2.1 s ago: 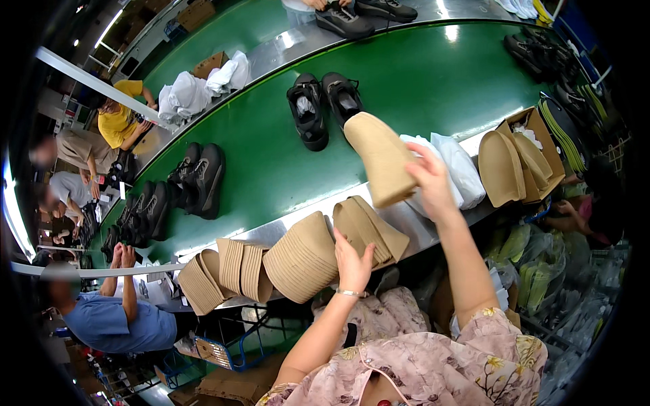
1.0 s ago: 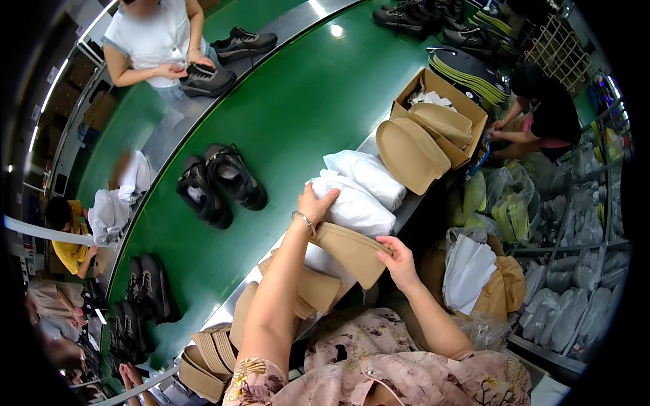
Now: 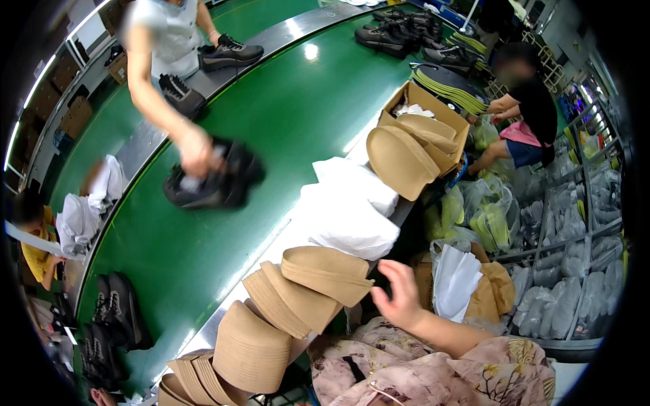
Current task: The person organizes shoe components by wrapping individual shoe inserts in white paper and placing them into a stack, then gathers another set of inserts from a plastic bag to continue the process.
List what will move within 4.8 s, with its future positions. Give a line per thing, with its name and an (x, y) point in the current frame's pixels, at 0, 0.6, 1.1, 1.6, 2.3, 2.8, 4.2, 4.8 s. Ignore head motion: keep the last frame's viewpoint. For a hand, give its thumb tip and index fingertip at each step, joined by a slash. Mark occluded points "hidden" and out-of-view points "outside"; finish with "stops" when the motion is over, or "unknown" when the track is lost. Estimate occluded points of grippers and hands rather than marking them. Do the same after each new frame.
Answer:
ribbed stack of tan shoe inserts: (206, 378) (206, 378) (206, 378) (206, 378) (206, 378) (200, 368) (202, 391) (183, 389)
left hand: (341, 367)/(339, 359) (356, 348)/(355, 343) (330, 331)/(329, 328) (323, 351)/(321, 350) (281, 398)/(277, 396) (230, 378)/(208, 371) (187, 387)/(171, 381) (144, 378)/(136, 367)
right hand: (376, 289)/(384, 268) (399, 232)/(391, 220) (418, 227)/(413, 219) (424, 221)/(419, 212) (272, 382)/(251, 374) (237, 371)/(222, 348) (210, 385)/(199, 360) (213, 398)/(199, 370)

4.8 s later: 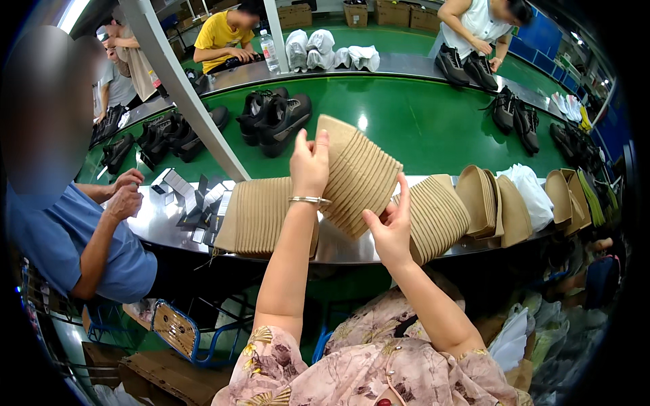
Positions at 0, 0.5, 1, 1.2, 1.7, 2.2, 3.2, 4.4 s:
ribbed stack of tan shoe inserts: (355, 177) (352, 209) (357, 228) (354, 234) (344, 235) (344, 235) (354, 226) (307, 211)
tall stack of tan shoe inserts: (259, 216) (259, 216) (259, 216) (259, 216) (271, 213) (249, 207) (244, 210) (244, 210)
left hand: (322, 133)/(304, 131) (271, 196)/(310, 185) (329, 241)/(334, 236) (333, 244)/(333, 230) (237, 222)/(228, 225) (241, 232)/(223, 215) (340, 247)/(314, 222) (344, 205)/(335, 185)
right hand: (367, 213)/(402, 177) (399, 240)/(392, 224) (386, 261)/(391, 242) (403, 274)/(404, 257) (300, 209)/(306, 202) (282, 221)/(275, 226) (381, 248)/(387, 223) (359, 201)/(352, 205)

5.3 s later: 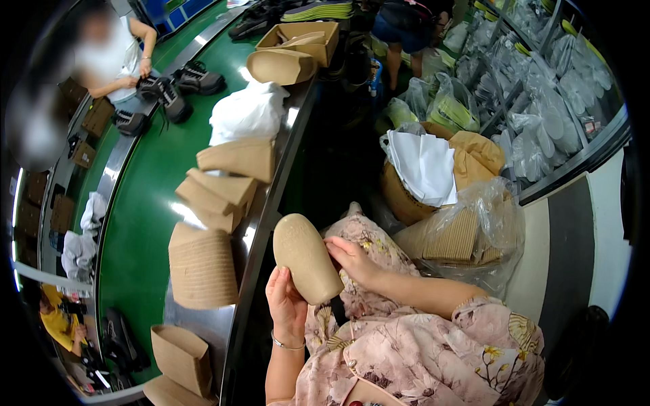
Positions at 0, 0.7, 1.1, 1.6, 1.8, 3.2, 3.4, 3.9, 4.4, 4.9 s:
tan shoe insert: (307, 258) (330, 219) (344, 202) (353, 192) (339, 184) (305, 193) (296, 195) (302, 201) (313, 196) (318, 192)
white paper sheet: (421, 165) (416, 173) (418, 151) (433, 139) (390, 142) (331, 171) (313, 205) (316, 216) (333, 207) (340, 207)
left hand: (284, 270)/(292, 257) (314, 219)/(318, 219) (330, 203)/(332, 202) (343, 192)/(344, 192) (337, 196)/(344, 192) (302, 203)/(304, 198) (301, 207)/(300, 196) (299, 214)/(299, 205) (296, 214)/(307, 204) (310, 209)/(315, 200)
right hand: (329, 245)/(322, 246) (435, 184)/(438, 185) (423, 167)/(422, 167) (398, 173)/(398, 170) (356, 201)/(356, 195) (322, 172)/(305, 164) (311, 200)/(296, 189) (303, 186)/(297, 167) (345, 178)/(343, 169) (335, 215)/(324, 184)

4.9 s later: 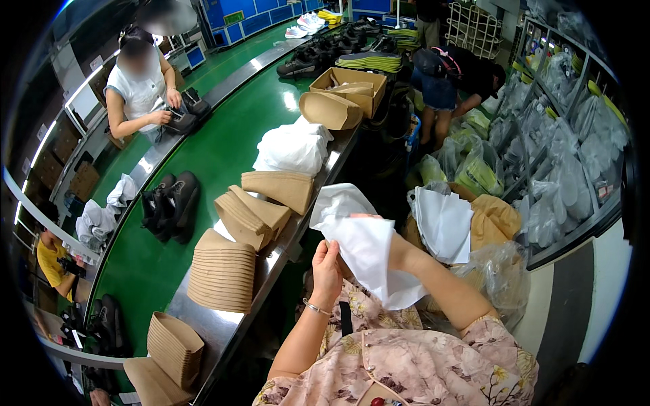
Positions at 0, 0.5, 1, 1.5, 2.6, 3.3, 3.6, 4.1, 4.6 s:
tan shoe insert: (344, 229) (328, 236) (324, 238) (326, 213) (278, 261) (209, 296) (212, 297) (199, 313) (204, 314)
white paper sheet: (364, 244) (340, 254) (337, 263) (332, 231) (296, 277) (213, 298) (213, 298) (201, 314) (204, 314)
left hand: (335, 243)/(340, 237) (304, 244)/(333, 230) (326, 253)/(336, 249) (341, 250)/(311, 229) (304, 287)/(311, 253) (248, 315)/(241, 282) (255, 314)/(238, 281) (230, 342)/(221, 297) (237, 341)/(222, 298)
right hand: (356, 252)/(351, 224) (345, 278)/(331, 226) (341, 270)/(340, 214) (340, 245)/(363, 187) (323, 236)/(305, 218) (274, 308)/(265, 263) (266, 294)/(263, 265) (272, 308)/(251, 283) (253, 287)/(234, 291)

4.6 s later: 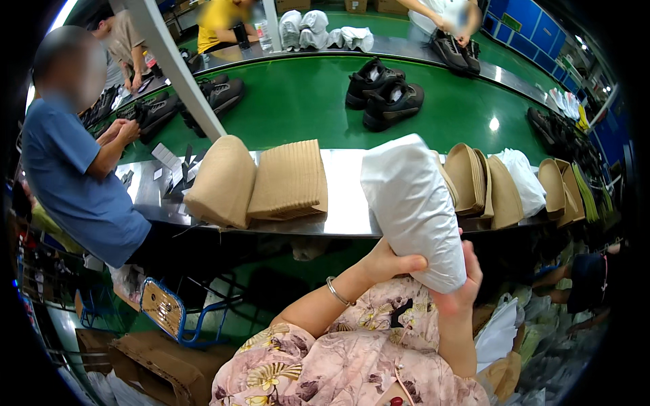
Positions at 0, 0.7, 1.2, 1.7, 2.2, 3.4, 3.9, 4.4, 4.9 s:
tan shoe insert: (414, 211) (362, 195) (352, 191) (346, 201) stops
white paper sheet: (414, 212) (361, 193) (352, 191) (346, 201) stops
tan shoe insert: hidden hidden hidden (390, 204) (389, 204) (379, 212) (359, 201) (379, 237) (501, 279)
left hand: (425, 266)/(437, 219) (358, 230)/(325, 201) (365, 213)/(356, 196) (390, 188)/(398, 193) (387, 190)/(396, 197) (350, 204)/(361, 204) (332, 189)/(349, 187) (371, 191)/(382, 203) (494, 278)/(498, 273)
right hand: (469, 243)/(444, 224) (365, 243)/(392, 207) (378, 233)/(384, 207) (399, 198)/(404, 174) (397, 197)/(401, 177) (389, 193)/(396, 172) (387, 190)/(401, 167) (429, 238)/(429, 205) (474, 301)/(497, 302)

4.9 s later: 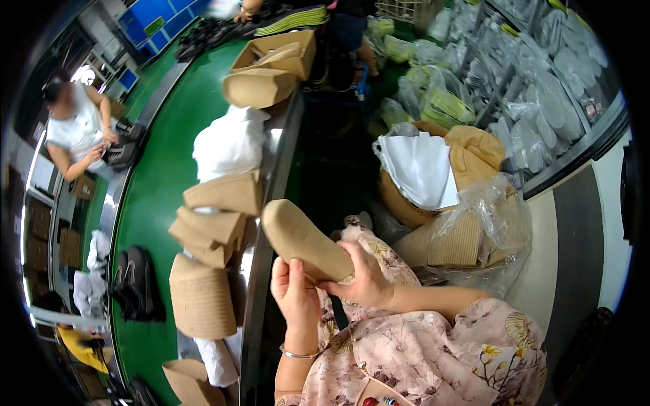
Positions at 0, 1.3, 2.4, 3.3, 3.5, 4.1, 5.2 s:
tan shoe insert: (306, 242) (351, 218) (300, 224) (292, 223) (290, 228) (297, 225) (283, 225)
white paper sheet: (418, 170) (424, 162) (315, 260) (327, 242) (335, 248) (325, 220) (303, 243)
left hand: (295, 263)/(295, 249) (333, 212)/(340, 213) (296, 242)/(306, 219) (314, 245)/(309, 231) (307, 251)/(305, 236) (280, 223)/(260, 220) (259, 242)/(287, 208)
right hand: (323, 281)/(338, 245) (436, 163)/(436, 163) (313, 253)/(300, 223) (312, 249)/(299, 196) (323, 265)/(293, 212) (327, 216)/(289, 197) (304, 206)/(295, 207)

